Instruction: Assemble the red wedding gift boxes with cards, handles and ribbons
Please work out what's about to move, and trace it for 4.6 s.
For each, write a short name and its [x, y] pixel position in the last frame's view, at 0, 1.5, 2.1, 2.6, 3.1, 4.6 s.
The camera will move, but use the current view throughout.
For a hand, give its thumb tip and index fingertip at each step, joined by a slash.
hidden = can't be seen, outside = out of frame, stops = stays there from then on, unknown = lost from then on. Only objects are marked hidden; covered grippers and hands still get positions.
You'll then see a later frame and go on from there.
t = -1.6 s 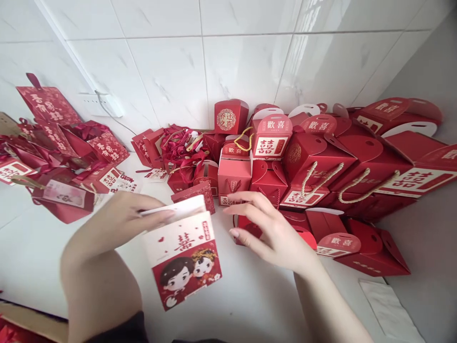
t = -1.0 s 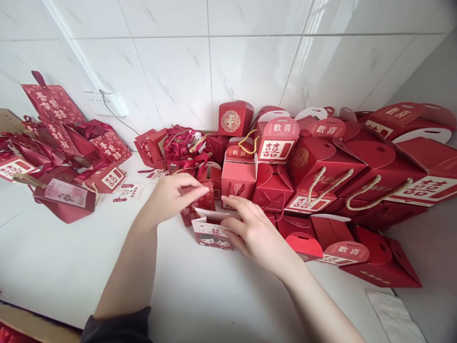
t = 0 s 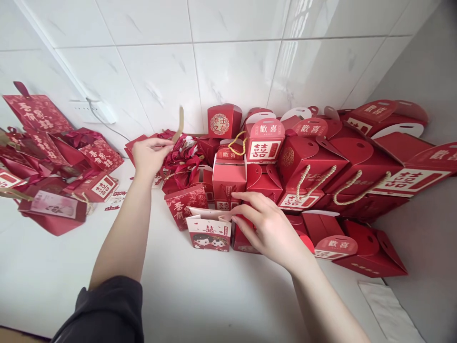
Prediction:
white and red gift box with cartoon couple: [209, 231] [211, 228] [202, 225] [206, 226] [203, 242] [205, 236]
gold strap handle: [179, 126] [201, 280] [200, 293] [206, 282] [259, 224] [171, 253]
left hand: [174, 147]/[172, 143] [203, 216]/[198, 230] [189, 210]/[193, 210] [201, 208]/[197, 218] [195, 220]/[202, 229] [204, 226]/[190, 234]
right hand: [238, 218]/[230, 215] [212, 257]/[216, 272] [213, 279]/[219, 297] [221, 255]/[217, 265] [231, 214]/[231, 210] [213, 233]/[215, 236]

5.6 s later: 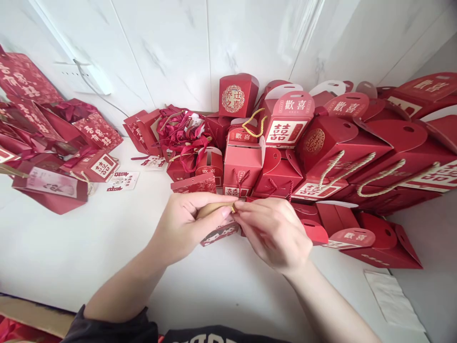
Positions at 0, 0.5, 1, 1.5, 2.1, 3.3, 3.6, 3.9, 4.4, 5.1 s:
white and red gift box with cartoon couple: [220, 229] [222, 227] [218, 228] [220, 229] [215, 224] [212, 225] [215, 223] [216, 218] [215, 223] [223, 236]
gold strap handle: [230, 208] [214, 212] [223, 205] [230, 207] [234, 262] [226, 260] [227, 245] [232, 249] [236, 248] [243, 258]
left hand: [231, 211]/[237, 201] [227, 212]/[232, 208] [235, 205]/[241, 203] [233, 210]/[240, 218] [214, 223]/[209, 221] [213, 221]/[204, 222] [221, 210]/[220, 210] [221, 203]/[223, 202] [210, 222]/[219, 229] [222, 223]/[221, 232]
right hand: [244, 225]/[238, 218] [241, 219]/[232, 213] [246, 224]/[237, 220] [246, 221]/[234, 215] [234, 223]/[228, 222] [228, 218]/[225, 215] [230, 212]/[229, 214] [231, 211]/[229, 208] [231, 215]/[232, 219] [240, 227]/[235, 228]

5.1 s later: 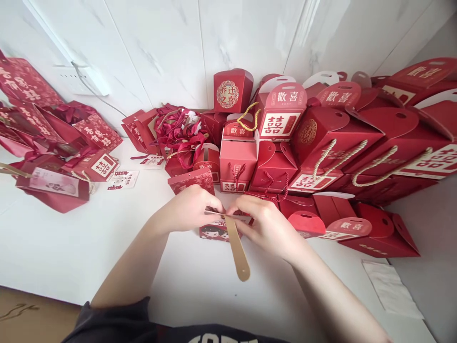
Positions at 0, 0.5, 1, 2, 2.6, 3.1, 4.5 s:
white and red gift box with cartoon couple: [218, 228] [241, 232] [262, 214] [231, 207] [229, 207] [229, 210] [223, 243]
gold strap handle: [237, 248] [278, 340] [263, 297] [261, 245] [281, 255] [270, 245] [238, 194]
left hand: [217, 215]/[216, 224] [247, 295]/[248, 279] [234, 230]/[236, 232] [235, 180]/[229, 179] [232, 194]/[236, 193] [230, 197]/[240, 191] [236, 215]/[225, 218]
right hand: [235, 218]/[229, 219] [276, 286]/[262, 286] unknown

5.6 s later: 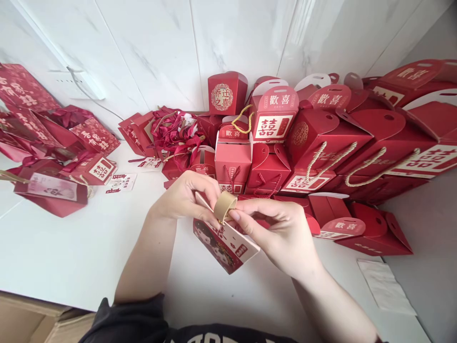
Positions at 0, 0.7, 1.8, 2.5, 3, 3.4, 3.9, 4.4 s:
white and red gift box with cartoon couple: [224, 240] [226, 238] [217, 251] [210, 214] stops
gold strap handle: [224, 205] [225, 207] [220, 208] [212, 191] [209, 191] [211, 193] stops
left hand: [222, 232]/[213, 217] [223, 226]/[213, 216] [221, 229]/[218, 206] [210, 206]/[197, 211] [211, 202]/[210, 206] stops
right hand: [233, 215]/[226, 215] [234, 216]/[225, 212] [227, 224]/[231, 229] [216, 204]/[214, 206] [214, 192]/[209, 196] [214, 208]/[218, 202] [219, 204]/[219, 203] [219, 204]/[219, 203]

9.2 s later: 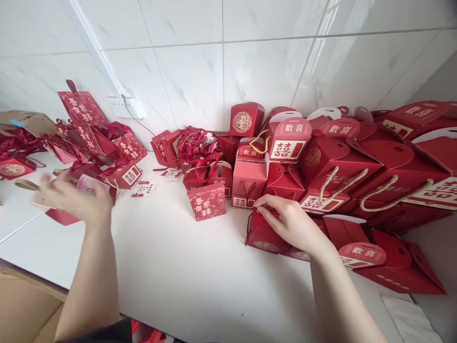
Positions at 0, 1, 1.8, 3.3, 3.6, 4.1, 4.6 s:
red floral gift box with white lettering: [207, 202] [221, 218] [225, 206] [225, 210] stops
red strap handle: hidden hidden [186, 169] [234, 198] [234, 203] [233, 200] [231, 193]
right hand: [264, 209]/[256, 210] [255, 209]/[253, 207] [252, 206]/[244, 197] [263, 200]/[249, 195] [251, 214]/[246, 216] [252, 208]/[249, 218] [251, 214]/[250, 214]

